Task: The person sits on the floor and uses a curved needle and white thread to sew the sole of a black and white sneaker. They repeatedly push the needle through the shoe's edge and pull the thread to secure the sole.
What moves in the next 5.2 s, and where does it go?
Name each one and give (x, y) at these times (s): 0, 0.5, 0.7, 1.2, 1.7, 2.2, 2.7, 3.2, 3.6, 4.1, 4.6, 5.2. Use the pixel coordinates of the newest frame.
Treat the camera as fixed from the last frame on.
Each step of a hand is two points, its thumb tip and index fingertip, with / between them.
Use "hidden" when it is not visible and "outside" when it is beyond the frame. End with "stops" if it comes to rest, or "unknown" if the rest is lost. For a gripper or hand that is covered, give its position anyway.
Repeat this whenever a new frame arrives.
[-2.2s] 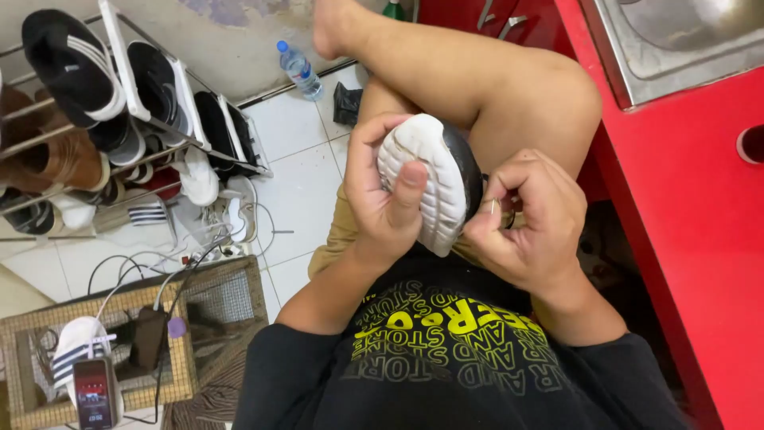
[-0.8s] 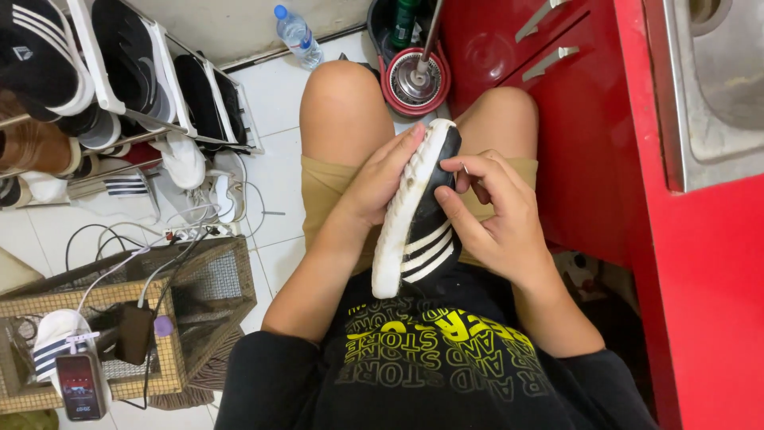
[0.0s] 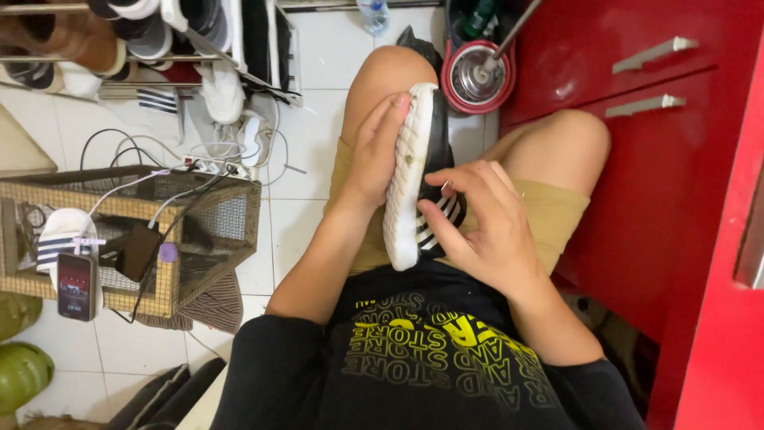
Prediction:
black sneaker with white stripes and sole: (420, 179) (399, 173) (417, 175) (454, 218) (456, 219) (512, 235) (542, 250) (536, 293) (536, 294) (513, 277) (490, 296) (500, 238)
curved metal needle: (445, 185) (412, 186) (445, 171) (474, 179) (501, 186) (575, 219) (598, 251) (659, 293) (621, 288) (635, 242) (626, 249) (650, 195)
left hand: (404, 97)/(420, 112) (378, 93)/(399, 109) (413, 93)/(429, 114) (467, 142)/(492, 157) (470, 160)/(490, 145) (551, 218)/(562, 184) (590, 201)/(586, 215) (602, 222)/(605, 261) (602, 209)/(595, 258) (570, 201)/(567, 260) (545, 227)/(559, 277) (532, 176)/(574, 182)
right hand: (422, 200)/(430, 181) (412, 195)/(398, 172) (451, 180)/(435, 163) (501, 187)/(485, 171) (516, 192)/(513, 189) (598, 216)/(593, 218) (622, 247)/(614, 249) (628, 287)/(646, 260) (600, 264)/(625, 246) (594, 234)/(594, 231) (617, 257)/(593, 280) (658, 214)/(661, 206)

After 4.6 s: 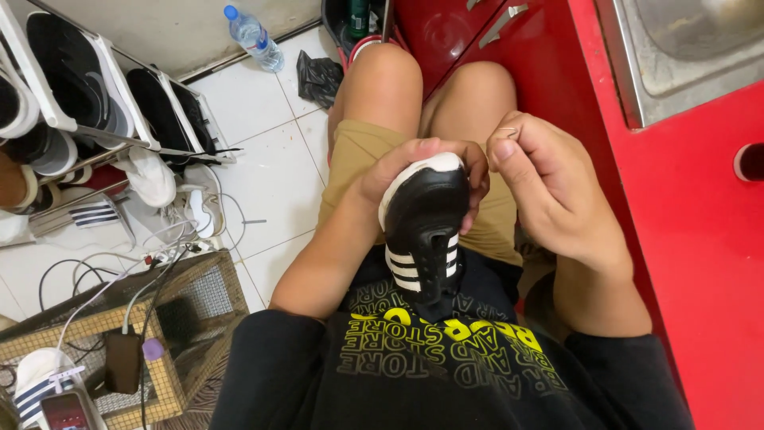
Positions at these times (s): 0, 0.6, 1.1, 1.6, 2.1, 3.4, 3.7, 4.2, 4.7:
black sneaker with white stripes and sole: (425, 229) (423, 181) (435, 128) (479, 126) (481, 129) (511, 124) (491, 147) (492, 155) (507, 119)
curved metal needle: (507, 131) (512, 82) (578, 39) (575, 84) (548, 98) (563, 155) (546, 152) (618, 152) (599, 163)
left hand: (437, 145)/(475, 186) (420, 113)/(463, 106) (484, 35)/(535, 61) (512, 36)/(564, 78) (504, 48)/(545, 56) (496, 20)/(510, 57) (430, 89)/(477, 108) (524, 205)/(497, 149) (519, 160)/(541, 76)
right hand: (501, 141)/(499, 172) (524, 94)/(525, 87) (605, 42)/(598, 31) (596, 86)/(596, 84) (575, 86)/(559, 84) (533, 191)/(571, 140) (521, 189)/(554, 137) (639, 168)/(615, 138) (633, 131)/(624, 149)

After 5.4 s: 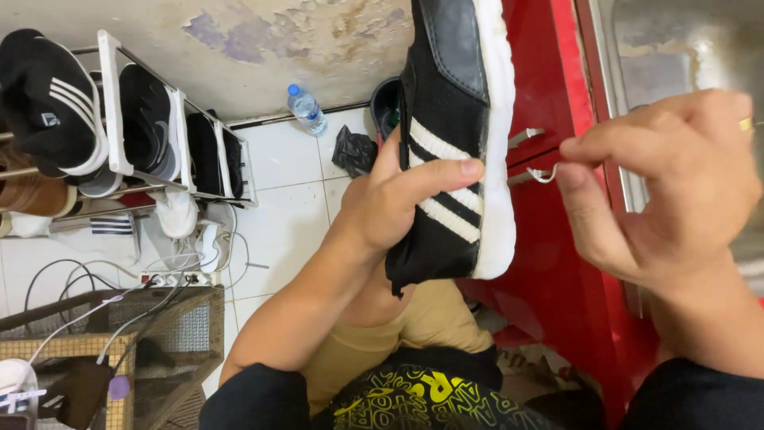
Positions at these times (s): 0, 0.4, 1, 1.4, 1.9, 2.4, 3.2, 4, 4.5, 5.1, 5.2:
black sneaker with white stripes and sole: (454, 137) (450, 143) (448, 161) (449, 165) (448, 168) (446, 167) (446, 168) (443, 165) (446, 166) stops
curved metal needle: (546, 178) (510, 181) (493, 190) (497, 187) (501, 183) (502, 183) (506, 183) (496, 194) (500, 187) (505, 173) (507, 172)
left hand: (476, 168)/(483, 143) (463, 182)/(458, 169) (461, 199)/(452, 181) (459, 189)/(444, 197) (455, 185)/(447, 197) (456, 183)/(444, 203) (457, 183)/(437, 205) (454, 182)/(447, 194) (456, 185)/(446, 198) (460, 187)/(445, 197) (461, 190)/(444, 200)
right hand: (568, 151)/(574, 151) (525, 164)/(534, 157) (503, 184)/(512, 172) (507, 178)/(522, 166) (511, 175)/(527, 164) (514, 176)/(527, 161) (516, 175)/(529, 162) (505, 186)/(516, 172) (509, 178)/(523, 166) (517, 164)/(530, 154) (518, 162)/(530, 154)

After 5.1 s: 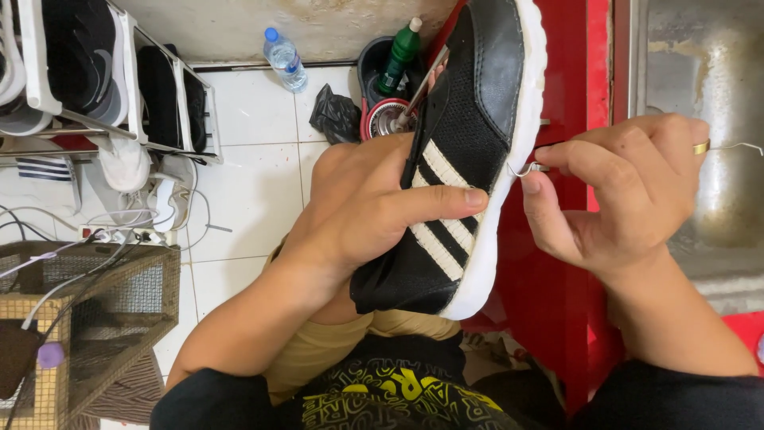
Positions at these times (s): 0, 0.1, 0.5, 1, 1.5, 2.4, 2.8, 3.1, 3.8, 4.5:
curved metal needle: (523, 172) (524, 171) (523, 168) (520, 163) (525, 168) (519, 158) (558, 128) (519, 165) (532, 141) (517, 154)
right hand: (538, 163)/(554, 153) (540, 161)/(554, 154) (536, 159)/(556, 150) (533, 153)/(551, 149) (537, 157)/(551, 152) (530, 152)/(548, 148) (565, 122)/(590, 120) (529, 157)/(543, 150) (537, 140)/(560, 133) (524, 147)/(540, 143)

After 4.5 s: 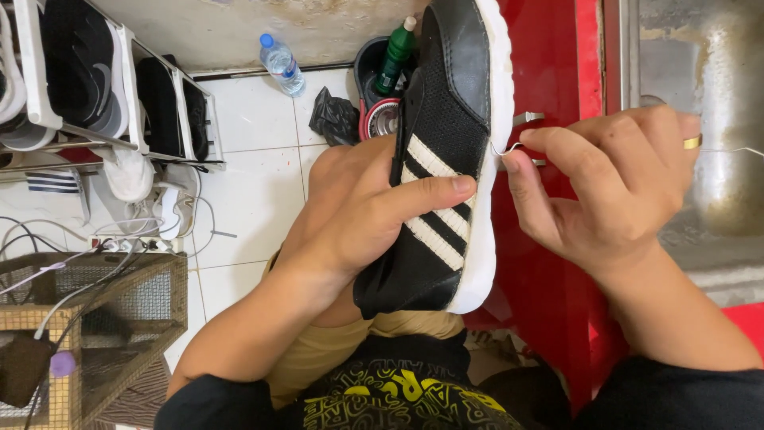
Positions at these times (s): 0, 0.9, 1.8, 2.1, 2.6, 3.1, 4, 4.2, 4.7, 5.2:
black sneaker with white stripes and sole: (448, 153) (451, 157) (454, 159) (456, 160) (461, 165) (458, 164) (466, 170) (467, 170) (458, 162) (463, 165)
curved metal needle: (506, 150) (508, 146) (508, 149) (506, 153) (514, 161) stops
left hand: (467, 173)/(447, 187) (471, 184)/(450, 191) (477, 186)/(463, 179) (480, 189)/(458, 184) (482, 198)/(468, 170) (476, 197)/(464, 173) (486, 206)/(470, 161) (486, 206)/(473, 159) (476, 194)/(458, 177) (481, 200)/(466, 169)
right hand: (512, 143)/(529, 139) (527, 138)/(534, 155) (523, 141)/(536, 162) (518, 147)/(533, 167) (521, 151)/(543, 173) (531, 142)/(554, 167) (527, 156)/(555, 182) (529, 155)/(558, 183) (528, 145)/(549, 164) (527, 151)/(554, 178)

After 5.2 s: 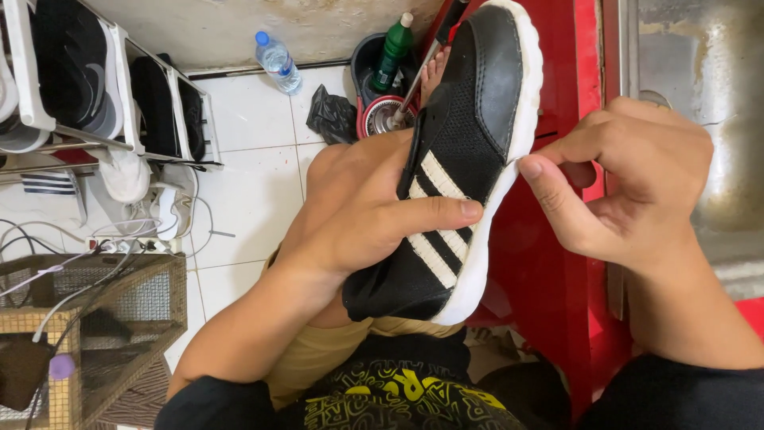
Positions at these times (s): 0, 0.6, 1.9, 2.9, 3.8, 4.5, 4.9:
black sneaker with white stripes and sole: (457, 165) (469, 172) (468, 168) (464, 161) (439, 148) (440, 155) (445, 157)
curved metal needle: (513, 160) (526, 171) (552, 195) (546, 174) (541, 151) (505, 179) (502, 205)
left hand: (475, 200)/(460, 168) (489, 215)/(489, 157) (489, 216)/(483, 157) (486, 208)/(469, 161) (458, 177)/(444, 177) (457, 175)/(437, 188) (467, 179)/(439, 181)
right hand: (522, 149)/(550, 176) (530, 156)/(564, 179) (521, 176)/(542, 170) (566, 150)/(566, 166) (554, 158)/(545, 142) (504, 167)/(514, 162) (488, 182)/(493, 178)

